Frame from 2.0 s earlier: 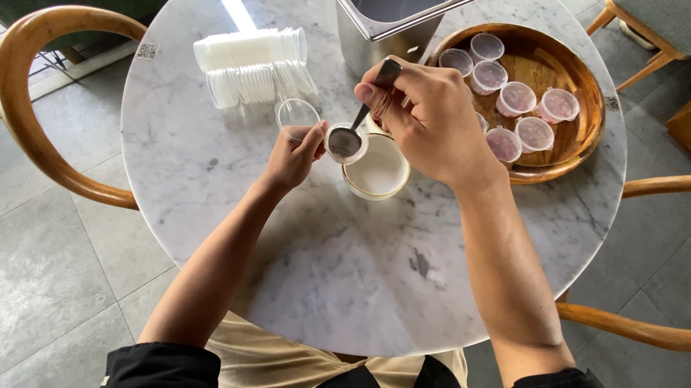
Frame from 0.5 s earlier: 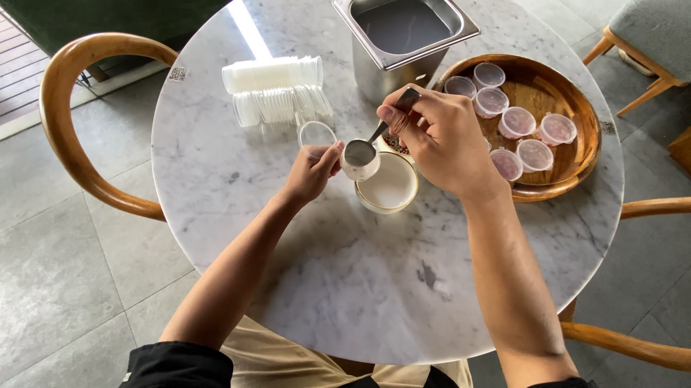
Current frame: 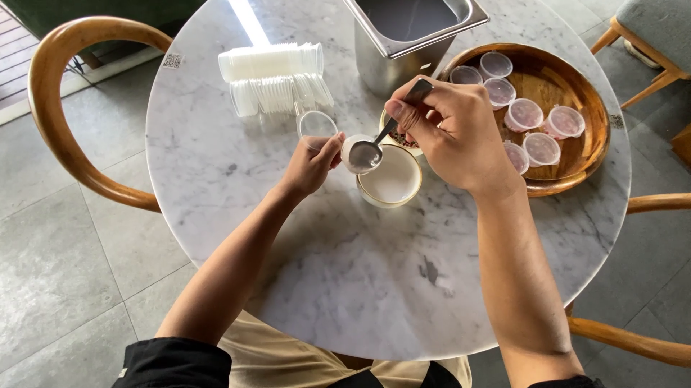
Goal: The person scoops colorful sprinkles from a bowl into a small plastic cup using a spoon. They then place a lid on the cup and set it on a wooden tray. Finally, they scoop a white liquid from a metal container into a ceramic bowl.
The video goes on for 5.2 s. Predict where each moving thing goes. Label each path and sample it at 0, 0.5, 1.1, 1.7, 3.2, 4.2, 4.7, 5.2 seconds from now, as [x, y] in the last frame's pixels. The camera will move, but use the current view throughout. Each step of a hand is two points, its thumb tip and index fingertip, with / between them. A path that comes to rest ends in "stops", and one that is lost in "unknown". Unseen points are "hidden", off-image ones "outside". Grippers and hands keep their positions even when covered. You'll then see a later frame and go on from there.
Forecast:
right hand: [390, 99]/[387, 115] [392, 97]/[395, 111] [384, 99]/[388, 118] [378, 108]/[383, 124] [378, 107]/[387, 122] [381, 106]/[394, 124] [378, 111]/[388, 127] [397, 98]/[400, 109]

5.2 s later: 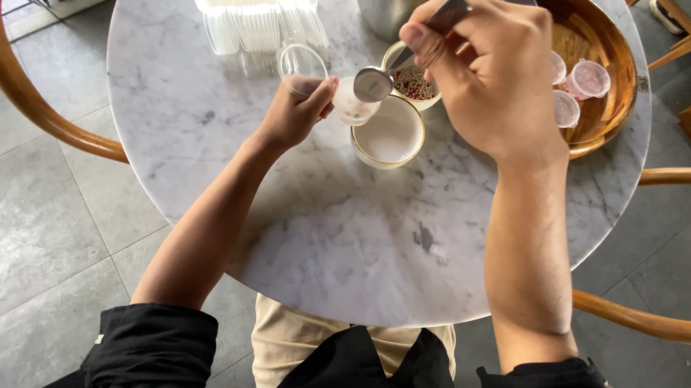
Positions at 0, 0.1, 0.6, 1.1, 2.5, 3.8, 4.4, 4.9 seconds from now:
metal spoon: [405, 55] [408, 51] [401, 60] [397, 50] [403, 58] [393, 65] [384, 61] [391, 60]
right hand: [404, 22]/[407, 39] [410, 15]/[417, 50] [401, 24]/[408, 56] [394, 19]/[401, 43] [404, 23]/[407, 49] [389, 32]/[398, 60] [382, 33]/[392, 53] [391, 28]/[399, 55]

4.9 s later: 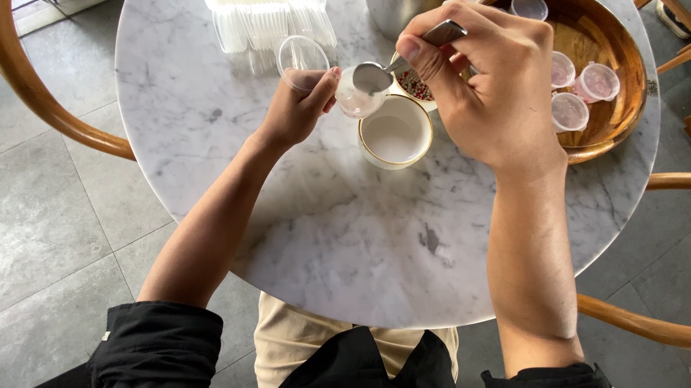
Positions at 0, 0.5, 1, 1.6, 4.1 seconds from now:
small clear plastic cup with hinged lid: [360, 93] [359, 93] [361, 93] [358, 91] [332, 114]
left hand: [336, 74]/[313, 108] [336, 73]/[313, 109] [337, 75]/[315, 112] [335, 73]/[317, 110] [304, 102]/[292, 143]
right hand: [404, 28]/[411, 55] [402, 38]/[407, 63] [391, 34]/[395, 56] [404, 35]/[410, 59] unknown

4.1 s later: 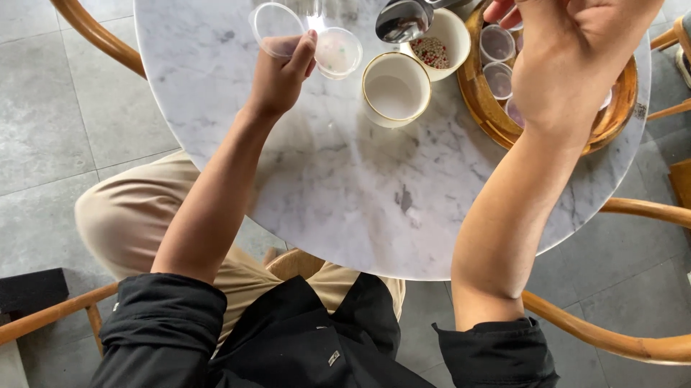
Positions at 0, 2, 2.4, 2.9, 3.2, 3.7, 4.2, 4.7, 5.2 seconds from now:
metal spoon: hidden [437, 5] outside outside outside [399, 2] [367, 16] [369, 38] [366, 28]
small clear plastic cup with hinged lid: [337, 53] [356, 59] [354, 59] [344, 61] [340, 60] [331, 58] stops
left hand: [312, 34]/[293, 73] [333, 40]/[314, 78] [330, 40]/[316, 79] [322, 42]/[309, 80] [317, 42]/[305, 80] [308, 40]/[297, 77] [306, 41]/[287, 74] stops

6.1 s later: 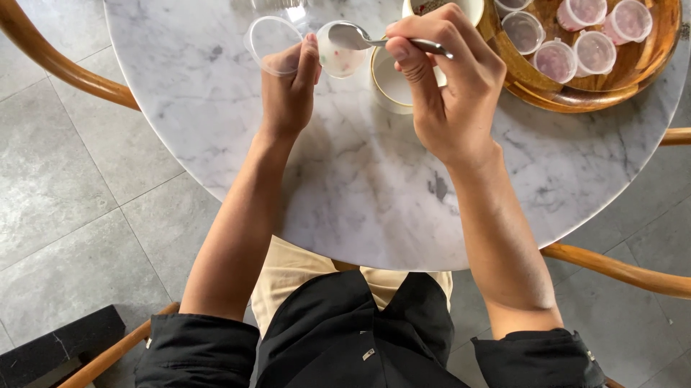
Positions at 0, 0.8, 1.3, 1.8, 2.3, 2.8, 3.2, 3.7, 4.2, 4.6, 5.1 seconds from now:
metal spoon: [383, 42] [386, 46] [386, 58] [380, 53] [387, 50] [383, 62] [380, 52] [428, 42] [483, 22] [498, 60] [468, 69]
right hand: [400, 38]/[393, 38] [402, 42]/[395, 42] [403, 51]/[395, 57] [395, 49]/[390, 51] [405, 47]/[400, 49] [396, 55]/[395, 57] [393, 50]/[390, 50] [463, 32]/[451, 31] outside/[565, 11] [562, 37]/[541, 42] [511, 45]/[504, 49]

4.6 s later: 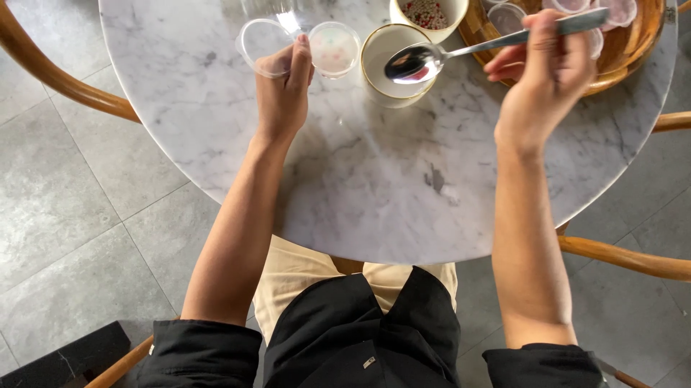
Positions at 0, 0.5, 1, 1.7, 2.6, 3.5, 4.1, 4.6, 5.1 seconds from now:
metal spoon: [486, 44] [458, 57] [476, 53] stops
small clear plastic cup with hinged lid: [333, 50] [340, 50] [341, 34] [427, 49] [433, 44] [444, 45] [435, 50] [427, 54] [426, 61]
left hand: [301, 39]/[296, 84] [307, 38]/[295, 84] [305, 19]/[292, 72] [398, 24]/[368, 72] [406, 20]/[374, 58] [397, 22]/[415, 6] [405, 23]/[419, 25] [418, 47]/[400, 43] [420, 55]/[396, 53]
right hand: [547, 17]/[527, 25] [498, 31]/[492, 36] [479, 53]/[479, 72] [413, 93]/[446, 16] [408, 75]/[438, 22] [421, 72]/[452, 19] [411, 78]/[438, 26] [398, 83]/[426, 31] [431, 62]/[423, 44]

